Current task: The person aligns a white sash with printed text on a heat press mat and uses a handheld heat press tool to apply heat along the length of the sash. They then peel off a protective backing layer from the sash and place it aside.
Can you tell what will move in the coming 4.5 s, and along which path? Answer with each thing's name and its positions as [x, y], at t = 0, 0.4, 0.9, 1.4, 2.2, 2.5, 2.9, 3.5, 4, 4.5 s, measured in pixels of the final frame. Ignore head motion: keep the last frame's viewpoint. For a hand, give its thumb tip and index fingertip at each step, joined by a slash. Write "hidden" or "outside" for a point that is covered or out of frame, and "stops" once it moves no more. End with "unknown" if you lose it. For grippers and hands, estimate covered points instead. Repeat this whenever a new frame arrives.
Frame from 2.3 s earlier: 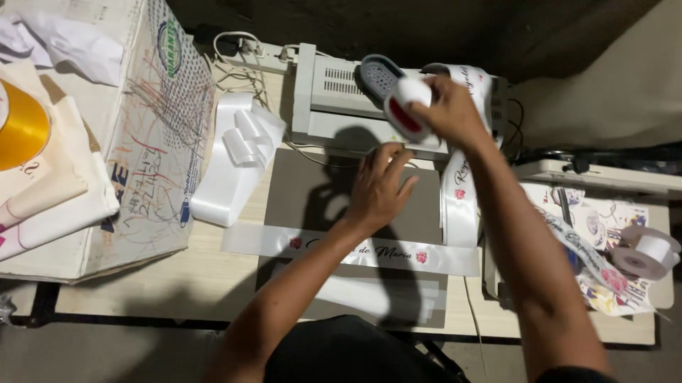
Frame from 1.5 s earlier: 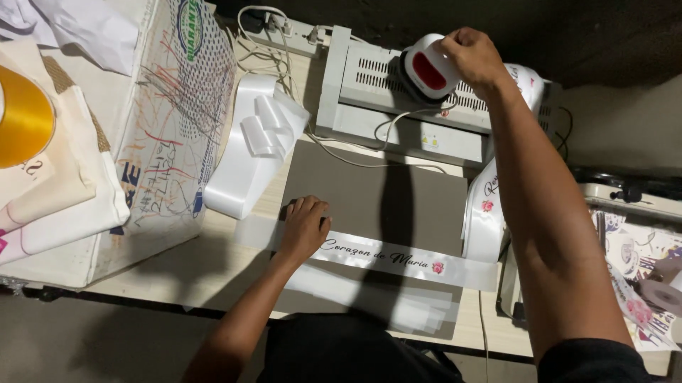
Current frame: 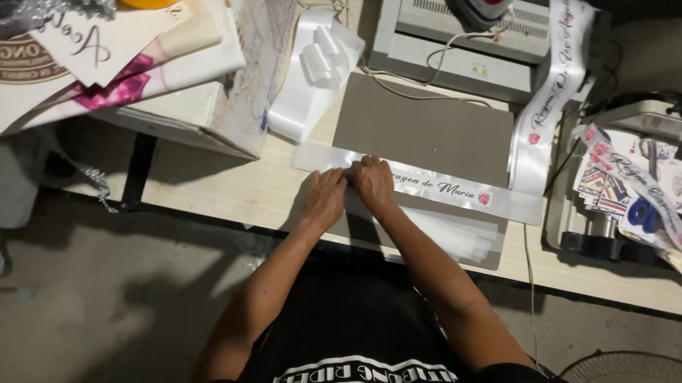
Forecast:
translucent backing film strip: [421, 185] [421, 185] [421, 185] [421, 185] [421, 185] [421, 185] [414, 186] [411, 167] [466, 185] [538, 196]
right hand: [350, 174]/[352, 174] [350, 175]/[355, 176] [363, 190]/[361, 168] [367, 171]/[370, 168] [351, 177]/[350, 177] [355, 170]/[357, 169] [362, 164]/[364, 168] [437, 163]/[433, 168] [525, 190]/[521, 188] [619, 197]/[613, 197]

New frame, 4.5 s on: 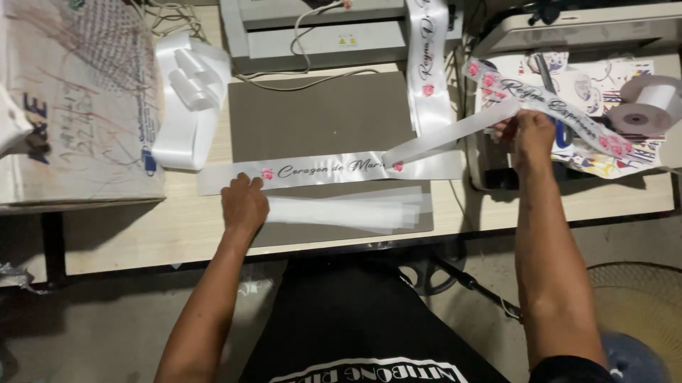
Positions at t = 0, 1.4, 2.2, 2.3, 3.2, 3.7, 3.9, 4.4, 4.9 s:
white sash printed Corazon de Maria: [330, 170] [330, 170] [331, 169] [331, 169] [392, 116] [402, 52] [400, 38] [398, 27] [411, 37]
translucent backing film strip: [448, 135] [373, 187] [337, 205] stops
left hand: [255, 191]/[260, 183] [316, 201]/[311, 202] [298, 204]/[295, 185] [316, 196]/[311, 167] outside outside outside outside [367, 110]/[365, 106]
right hand: [522, 110]/[517, 112] [453, 169]/[442, 174] [438, 165]/[445, 159] [420, 164]/[423, 149] [389, 153]/[389, 150] [445, 168]/[441, 168] [437, 142]/[433, 143] [427, 115]/[433, 111] [429, 136]/[434, 123]

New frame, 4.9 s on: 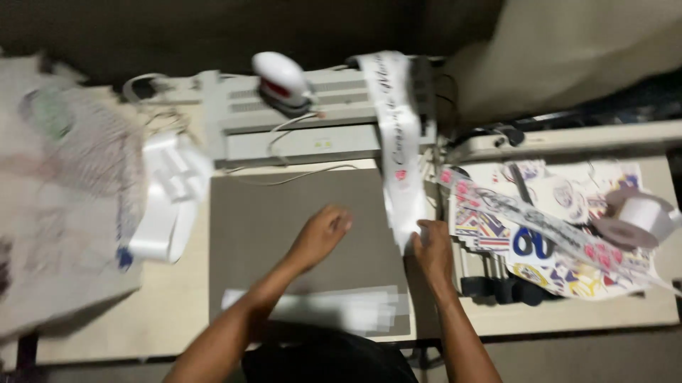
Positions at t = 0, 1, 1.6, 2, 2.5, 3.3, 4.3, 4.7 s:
white sash printed Corazon de Maria: [399, 133] [417, 109] stops
blank white satin ribbon: hidden [170, 195] [164, 190] [174, 192] [169, 194] [171, 191] [168, 258] [242, 261]
left hand: [348, 223]/[348, 216] [185, 245]/[164, 237] [161, 256]/[149, 242] [161, 246]/[143, 235] [158, 250]/[146, 236] [157, 236]/[144, 222] [176, 245]/[161, 225] [177, 296]/[170, 270]
right hand: [416, 236]/[421, 223] [264, 287]/[269, 276] [178, 240]/[202, 223] [185, 237]/[202, 227] [186, 225]/[192, 230] [184, 230]/[191, 232] [150, 214]/[158, 211] [245, 244]/[252, 230]

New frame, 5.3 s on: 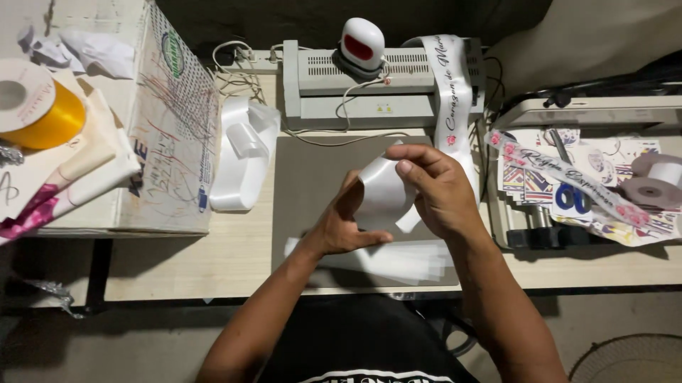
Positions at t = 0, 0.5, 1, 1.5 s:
blank white satin ribbon: [384, 191] [409, 177] [414, 177] [420, 186]
left hand: [388, 245]/[375, 165] [378, 217]/[377, 216] [350, 210]/[347, 219] [337, 218]/[334, 231]
right hand: [403, 164]/[393, 153] [462, 136]/[458, 114] [483, 146]/[506, 125] [502, 148]/[514, 138]

